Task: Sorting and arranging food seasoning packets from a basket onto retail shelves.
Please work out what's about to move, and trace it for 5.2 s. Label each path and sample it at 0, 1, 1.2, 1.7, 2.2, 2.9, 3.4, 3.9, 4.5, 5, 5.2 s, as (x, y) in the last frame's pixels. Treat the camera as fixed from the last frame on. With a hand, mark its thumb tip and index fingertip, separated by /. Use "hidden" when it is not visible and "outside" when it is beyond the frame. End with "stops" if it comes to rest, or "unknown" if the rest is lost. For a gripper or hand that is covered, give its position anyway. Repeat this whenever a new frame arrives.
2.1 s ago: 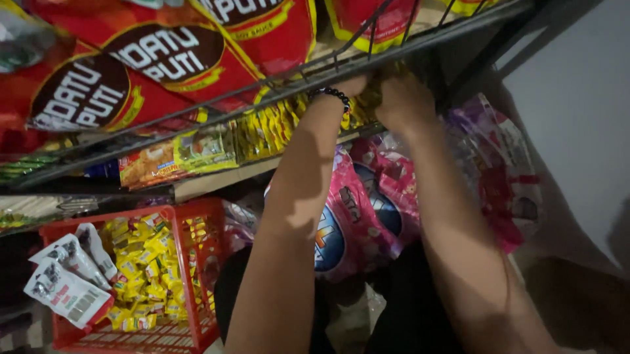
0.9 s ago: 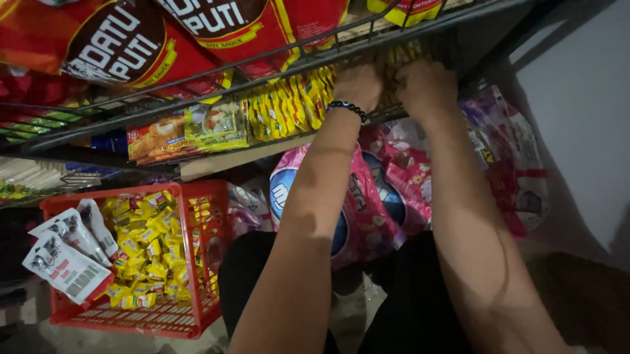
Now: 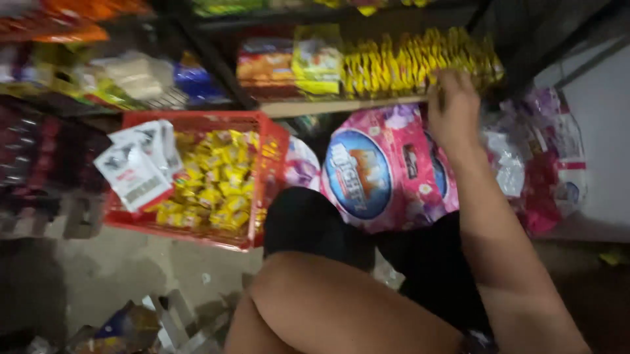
left hand: (516, 235)/(550, 207) (234, 244)/(223, 229) (260, 264)/(252, 253) outside outside (247, 291)/(237, 280) (221, 249)/(213, 236) (233, 182)/(223, 175) (232, 187)/(224, 184) (224, 193)/(232, 190) (227, 198)/(230, 199)
right hand: (435, 92)/(436, 80) (393, 163)/(393, 150) (386, 167)/(385, 154) (382, 171)/(383, 154) (388, 169)/(388, 156) (306, 193)/(301, 180) (254, 178)/(245, 169) (242, 167)/(233, 161) (242, 180)/(231, 167) (229, 203)/(219, 191) (237, 210)/(224, 199)

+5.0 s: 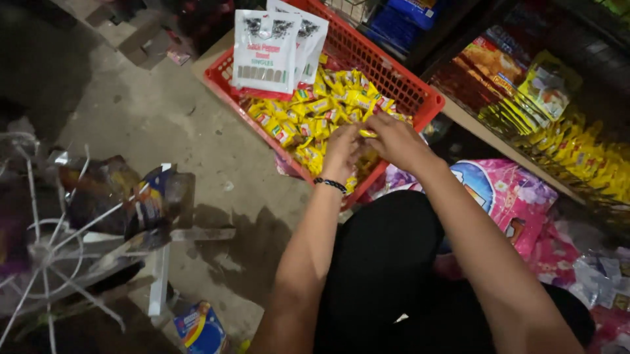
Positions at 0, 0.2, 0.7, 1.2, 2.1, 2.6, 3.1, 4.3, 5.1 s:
strip of yellow Knorr seasoning packets: (366, 130) (368, 144) (354, 198) (364, 228) (378, 230) (390, 237) (404, 234) (462, 266) outside
left hand: (355, 125)/(359, 126) (358, 133)/(357, 136) (343, 153)/(347, 148) (343, 172)/(357, 170) (344, 169)/(346, 158) (374, 200)/(378, 187) (409, 238)/(415, 231) (390, 194)/(395, 175) outside
right hand: (369, 144)/(367, 125) (383, 160)/(380, 141) (380, 242)/(370, 227) (380, 275)/(383, 267) (410, 308)/(421, 304) (465, 351)/(472, 343) (506, 308)/(497, 304) (494, 315)/(489, 297) (609, 223)/(627, 187)

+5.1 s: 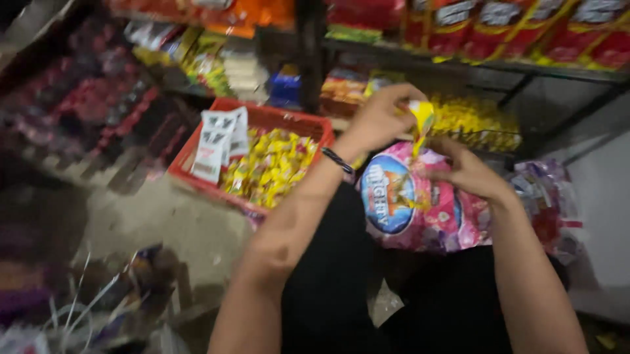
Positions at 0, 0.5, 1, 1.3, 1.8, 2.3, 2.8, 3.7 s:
strip of yellow Knorr seasoning packets: (422, 123) (491, 99) (489, 96) (416, 111) (399, 123) (391, 132) (432, 129) (439, 136)
left hand: (414, 116)/(422, 102) (470, 112)/(482, 63) (423, 101)/(440, 109) (382, 70)/(415, 77) (365, 76)/(395, 80) (337, 71)/(367, 71) (404, 84)/(420, 92) (437, 116)/(428, 107)
right hand: (423, 169)/(423, 146) (470, 117)/(473, 107) (536, 100)/(484, 112) (439, 127)/(433, 134) (409, 152)/(403, 156) (429, 188)/(423, 181) (455, 149)/(446, 139) (457, 126)/(460, 113)

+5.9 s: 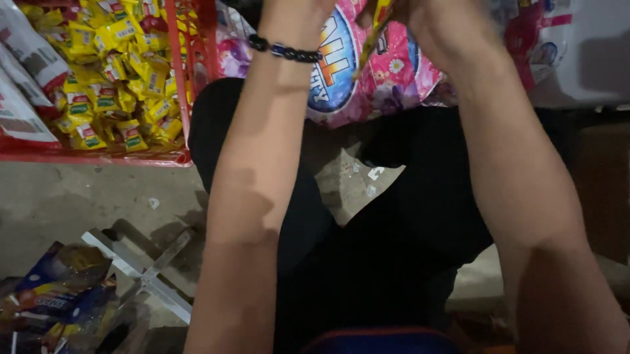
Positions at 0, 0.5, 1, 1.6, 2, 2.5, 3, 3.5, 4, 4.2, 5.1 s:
strip of yellow Knorr seasoning packets: (377, 22) (378, 4) outside outside outside outside outside outside outside outside outside

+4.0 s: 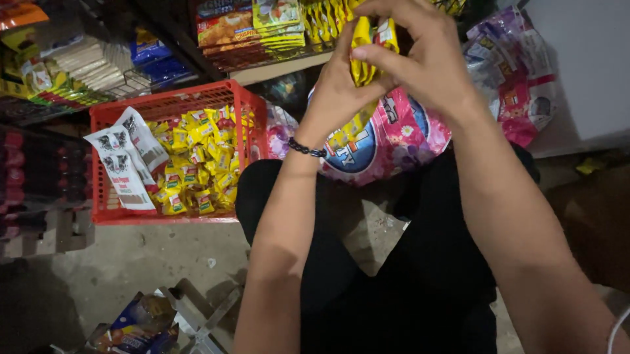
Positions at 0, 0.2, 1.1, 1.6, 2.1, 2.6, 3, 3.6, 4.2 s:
strip of yellow Knorr seasoning packets: (372, 49) (368, 51) (316, 61) (275, 63) (338, 39) (345, 45) (355, 54) (357, 61) (345, 64)
left hand: (390, 78)/(350, 14) (388, 82)/(357, 19) (304, 27)/(315, 20) (187, 26)/(219, 14) (318, 26)/(325, 16) (339, 40)/(338, 12) (355, 48)/(354, 26) (362, 47)/(361, 30) (355, 48)/(352, 28)
right hand: (366, 56)/(369, 15) (365, 59)/(365, 24) (323, 112)/(331, 38) (385, 129)/(376, 99) (428, 30)/(397, 40) (414, 13)/(402, 35) outside/(394, 20) (391, 12)/(379, 19) (376, 22)/(350, 26)

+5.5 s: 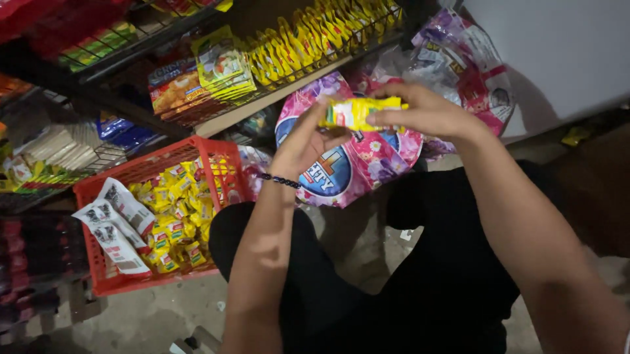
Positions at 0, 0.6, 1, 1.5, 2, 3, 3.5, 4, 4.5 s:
strip of yellow Knorr seasoning packets: (364, 113) (389, 116) (395, 99) (410, 23) outside outside outside outside outside
left hand: (313, 98)/(336, 95) (375, 146)/(371, 95) (378, 126)/(377, 77) (383, 53)/outside outside outside outside outside outside
right hand: (374, 116)/(375, 98) (409, 136)/(392, 89) (413, 120)/(401, 75) (416, 56)/(422, 2) outside outside outside outside outside

